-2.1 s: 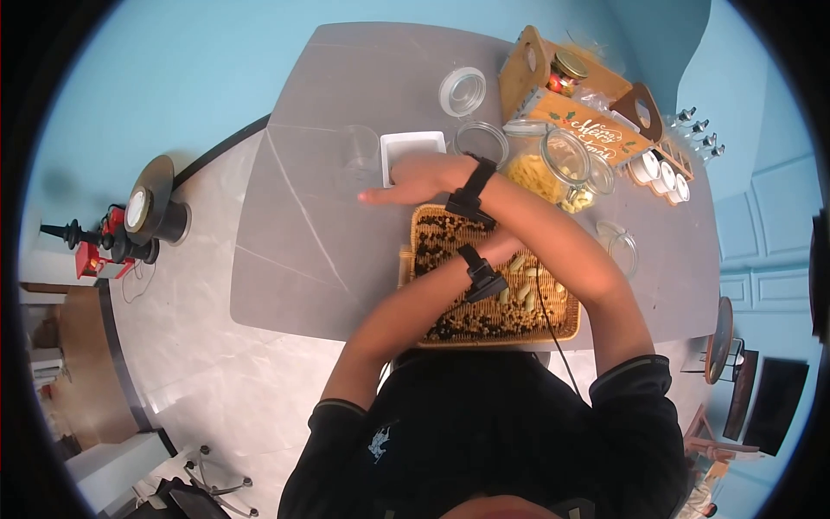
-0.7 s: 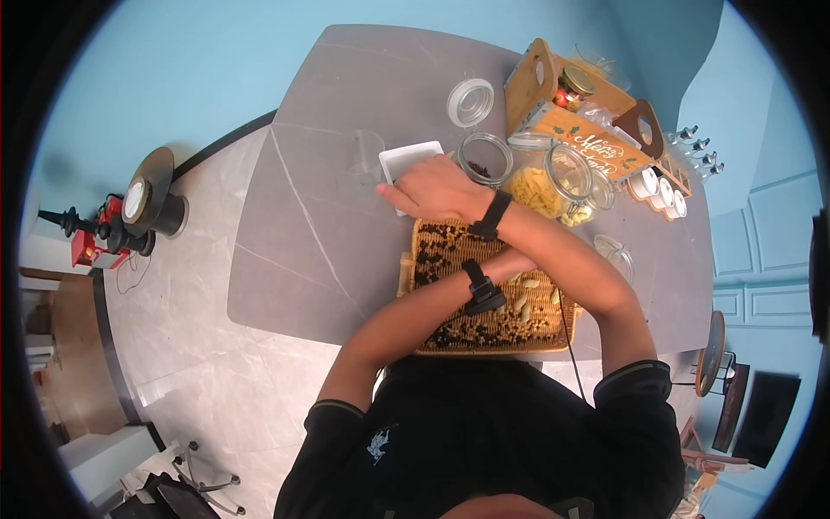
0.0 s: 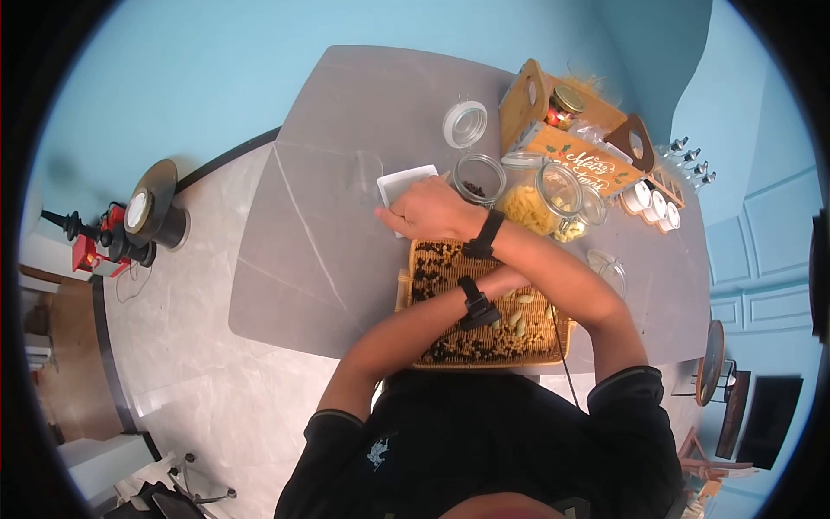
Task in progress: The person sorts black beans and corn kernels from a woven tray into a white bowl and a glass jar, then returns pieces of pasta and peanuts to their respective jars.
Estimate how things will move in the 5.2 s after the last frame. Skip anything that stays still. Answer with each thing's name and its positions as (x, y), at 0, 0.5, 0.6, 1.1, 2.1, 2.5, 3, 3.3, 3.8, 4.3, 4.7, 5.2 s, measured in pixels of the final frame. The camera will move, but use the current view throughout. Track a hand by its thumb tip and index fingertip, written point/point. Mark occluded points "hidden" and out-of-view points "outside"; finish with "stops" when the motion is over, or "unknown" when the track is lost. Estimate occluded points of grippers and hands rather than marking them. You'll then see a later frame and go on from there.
peanut in shell: hidden hidden hidden (526, 327) (526, 327) (526, 327) (526, 327) (526, 327) (526, 327) (527, 330) (533, 310) (534, 305)
left hand: (555, 276)/(557, 267) (556, 270)/(555, 263) (549, 273)/(551, 264) (548, 247)/(544, 265) stops
right hand: (381, 214)/(417, 225) (380, 188)/(411, 204) (387, 169)/(421, 193) (577, 260)/(573, 299) (623, 273)/(595, 302) (609, 266)/(583, 289) (620, 278)/(587, 305) (597, 271)/(577, 276) (575, 279)/(564, 271) (533, 332)/(532, 314) (536, 326)/(542, 310) (511, 347)/(513, 323)

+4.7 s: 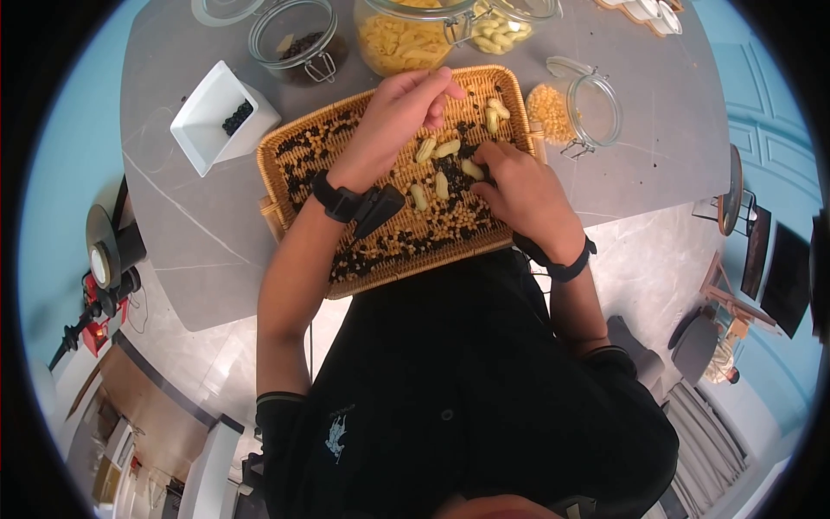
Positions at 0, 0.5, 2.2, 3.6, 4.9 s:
right hand: (482, 191)/(484, 167) (451, 231)/(444, 197) (451, 219)/(445, 216) (451, 222)/(448, 218) (470, 154)/(459, 111)

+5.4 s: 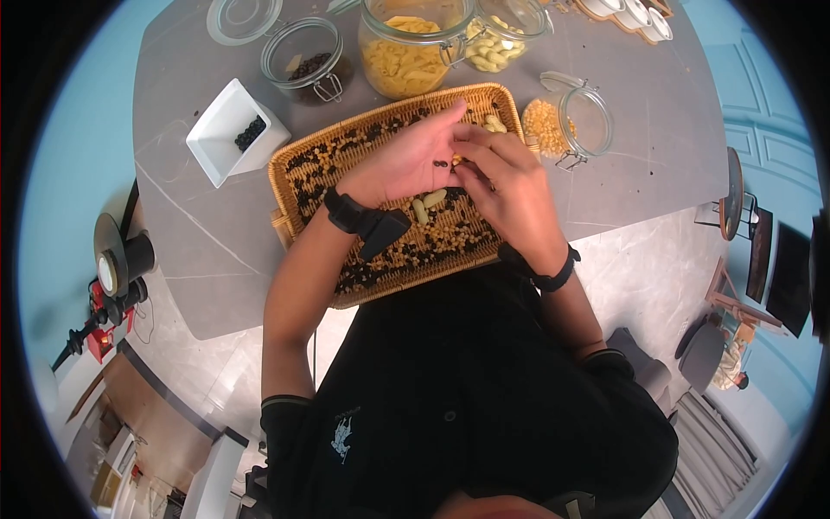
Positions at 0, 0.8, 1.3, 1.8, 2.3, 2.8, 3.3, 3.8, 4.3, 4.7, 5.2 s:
small bunch of black beans: (442, 163) (445, 174) (446, 177) (453, 169) (443, 151) (442, 145) hidden hidden hidden hidden hidden
pinch of corn kernels: (456, 161) hidden hidden (550, 143) hidden hidden hidden hidden hidden hidden hidden
left hand: (456, 103)/(496, 138) (469, 109)/(503, 151) (469, 114)/(501, 152) (471, 111)/(511, 160) (449, 98)/(492, 127) (443, 93)/(488, 112) (401, 108)/(427, 123) (170, 107)/(218, 92) (186, 106)/(231, 74) (376, 82)/(414, 86) (433, 112)/(484, 145)
right hand: (468, 168)/(460, 148) (474, 184)/(468, 171) (469, 185)/(464, 172) (547, 147)/(543, 130) (602, 120)/(604, 108) (489, 176)/(487, 156) (470, 184)/(467, 168) (466, 200)/(463, 186) (474, 237)/(469, 194) (429, 248)/(418, 225) (455, 199)/(449, 182)

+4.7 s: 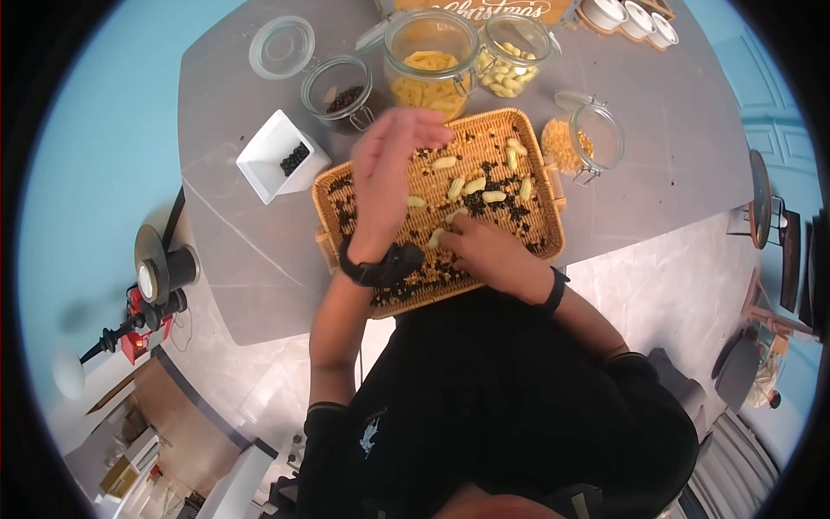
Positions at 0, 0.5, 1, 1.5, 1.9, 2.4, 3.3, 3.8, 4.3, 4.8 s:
small bunch of black beans: hidden hidden (464, 205) (462, 201) (456, 198) (454, 198) (464, 189) (458, 186) hidden hidden
left hand: (400, 115)/(435, 117) (455, 138)/(501, 166) (455, 143)/(510, 172) (452, 137)/(515, 165) (445, 134)/(512, 159) (445, 134)/(510, 157) (446, 137)/(504, 157) (441, 133)/(497, 152) (245, 140)/(258, 168) (206, 131)/(245, 124)
right hand: (459, 264)/(448, 243) (476, 215)/(470, 200) (490, 215)/(473, 181) (489, 212)/(478, 190) (481, 207)/(477, 192) (472, 208)/(471, 194) (549, 153)/(550, 145) (591, 137)/(590, 126) (559, 153)/(558, 143) (533, 178)/(529, 169)

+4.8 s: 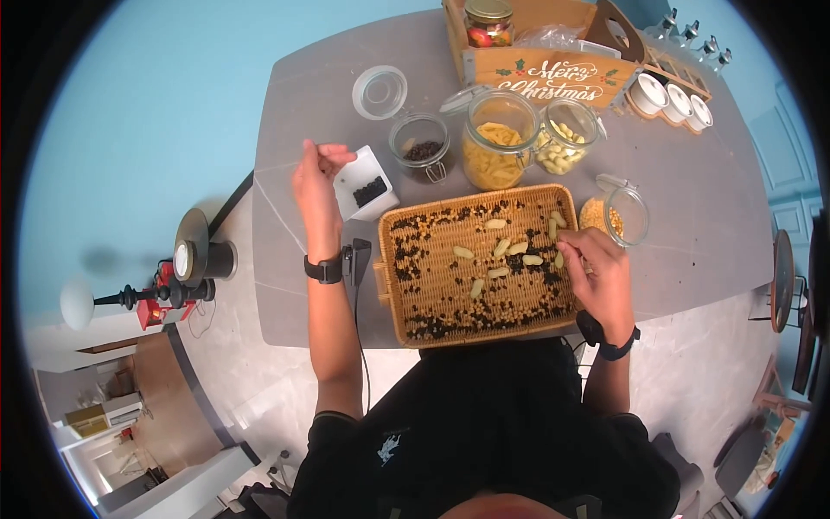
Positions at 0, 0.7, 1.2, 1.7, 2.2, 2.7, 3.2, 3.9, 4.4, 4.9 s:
peanut in shell: (532, 259) (532, 261) (522, 288) (531, 265) stops
small handful of corn kernels: hidden hidden hidden hidden (505, 262) (498, 267) (495, 265) hidden hidden (486, 242)
left hand: (305, 143)/(339, 149) (417, 199)/(457, 202) (484, 208)/(503, 221) (482, 208)/(501, 222) (499, 218)/(533, 247) (501, 217)/(541, 244) (494, 216)/(534, 244) (493, 209)/(542, 245) (503, 246)/(512, 222) (477, 208)/(515, 218)
right hand: (567, 245)/(565, 237) (541, 281)/(539, 258) (515, 317)/(528, 295) (497, 314)/(493, 305) (509, 269)/(500, 247) (520, 263)/(513, 243) (509, 263)/(518, 256) (497, 272)/(487, 258) (394, 203)/(382, 191) (533, 239)/(525, 225)

